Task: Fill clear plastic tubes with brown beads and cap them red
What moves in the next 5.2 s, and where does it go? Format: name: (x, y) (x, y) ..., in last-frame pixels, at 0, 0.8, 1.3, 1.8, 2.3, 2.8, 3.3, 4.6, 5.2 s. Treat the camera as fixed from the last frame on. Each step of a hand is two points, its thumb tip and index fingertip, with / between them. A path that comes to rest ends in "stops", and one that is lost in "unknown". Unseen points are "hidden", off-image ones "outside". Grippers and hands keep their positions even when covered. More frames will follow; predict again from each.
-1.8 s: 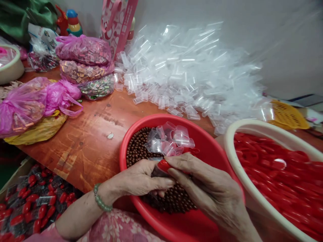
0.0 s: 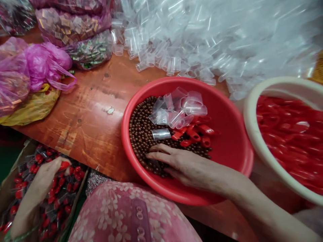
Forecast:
clear plastic tube with brown beads: hidden (162, 150) (173, 147) (164, 139) (165, 137) (163, 127) (169, 136) (169, 134) (163, 137)
left hand: (64, 161)/(69, 170) (142, 165)/(144, 143) (186, 156)/(190, 141) (172, 146)/(172, 143) (175, 145)/(174, 142) (175, 132)/(176, 130) (182, 145)/(181, 137) (181, 142)/(190, 134) (184, 146)/(197, 137)
right hand: (167, 162)/(146, 157) (165, 155)/(152, 147) (181, 153)/(169, 151) (171, 133)/(161, 133) (168, 134)/(160, 131) (214, 135)/(204, 137) (195, 139)/(188, 143) (184, 135)/(186, 123) (181, 136)/(184, 118)

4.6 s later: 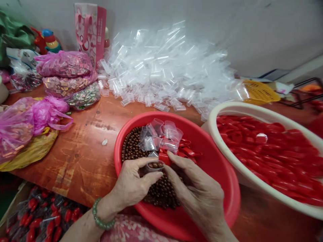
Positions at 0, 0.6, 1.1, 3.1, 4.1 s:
clear plastic tube with brown beads: (155, 167) (149, 171) (149, 170) hidden hidden
left hand: (164, 174)/(171, 165) (166, 179)/(174, 169) (161, 177)/(167, 173) (57, 219)/(59, 209) (135, 159)/(134, 154)
right hand: (167, 166)/(164, 156) (161, 169)/(153, 159) (154, 176)/(147, 157) (144, 149)/(144, 140) (149, 176)/(155, 175)

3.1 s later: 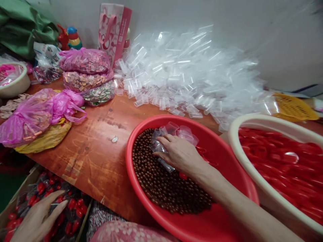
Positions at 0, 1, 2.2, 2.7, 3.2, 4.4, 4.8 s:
clear plastic tube with brown beads: hidden (161, 175) (161, 155) (159, 146) (159, 145) (153, 141) (165, 157)
left hand: (65, 202)/(67, 194) (146, 158)/(145, 153) (157, 162)/(164, 142) (164, 155)/(168, 148) (159, 150)/(164, 147) (158, 145)/(159, 141) (174, 165)/(178, 160)
right hand: (155, 150)/(156, 141) (157, 177)/(164, 177) (152, 157)/(145, 155) (161, 165)/(162, 170) (145, 186)/(134, 181) (153, 192)/(149, 187) (177, 170)/(169, 172)

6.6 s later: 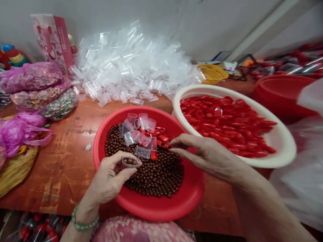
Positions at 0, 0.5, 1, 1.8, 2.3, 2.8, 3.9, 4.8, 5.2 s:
clear plastic tube with brown beads: (130, 163) (123, 155) (122, 155) (122, 156) (125, 156) (126, 161) (123, 159) (126, 164) (126, 164)
red plastic cap: hidden hidden hidden hidden (157, 153) (147, 151) (135, 157) (127, 159) (122, 158)
empty clear plastic tube: (143, 153) (143, 153) (137, 154) (150, 143) (141, 138) hidden hidden hidden hidden
left hand: (136, 168)/(140, 163) (131, 159)/(132, 155) (130, 158)/(131, 154) (130, 158)/(131, 153) (130, 160)/(133, 155) (133, 165)/(136, 159) (130, 162)/(132, 157) (136, 169)/(139, 160) (138, 166)/(139, 164)
right hand: (171, 149)/(169, 151) (161, 152)/(162, 154) (145, 157)/(144, 155) (161, 151)/(159, 151) (153, 156)/(151, 153) (148, 156)/(145, 149) (137, 162)/(130, 157) (131, 161)/(120, 151) (129, 162)/(115, 152)

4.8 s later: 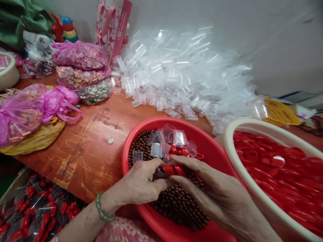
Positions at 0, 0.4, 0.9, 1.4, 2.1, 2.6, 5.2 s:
clear plastic tube with brown beads: (160, 173) (160, 173) (159, 173) (159, 173) (167, 176) (168, 179) hidden
red plastic cap: (173, 170) (173, 169) (165, 166) (165, 167) (169, 169) (171, 172) hidden
left hand: (175, 183)/(177, 175) (181, 183)/(178, 180) (167, 181)/(173, 179) (172, 183)/(178, 179) (211, 195)/(191, 192) (211, 197)/(188, 194) unknown
right hand: (175, 174)/(166, 159) (177, 175)/(168, 159) (171, 171)/(160, 157) (165, 180)/(158, 154) (163, 184)/(167, 155) (168, 194)/(165, 164) (175, 167)/(169, 160)

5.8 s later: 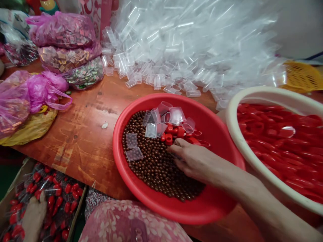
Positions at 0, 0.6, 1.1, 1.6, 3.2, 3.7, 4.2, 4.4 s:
clear plastic tube with brown beads: hidden hidden (150, 156) (166, 161) (156, 151) (161, 158) (154, 152) (154, 150)
red plastic cap: hidden hidden hidden hidden (192, 143) (189, 155) (177, 161) (169, 159)
left hand: (47, 191)/(45, 195) (29, 194)/(25, 195) (84, 165)/(76, 152) (159, 170)/(157, 141) (165, 171)/(161, 146) (171, 169)/(172, 152) (167, 166)/(163, 148) (167, 168)/(163, 148)
right hand: (173, 158)/(167, 159) (168, 166)/(158, 165) (150, 168)/(142, 154) (168, 174)/(158, 158) (204, 148)/(195, 151) (207, 157)/(194, 153) (196, 164)/(192, 160) (186, 163)/(183, 161)

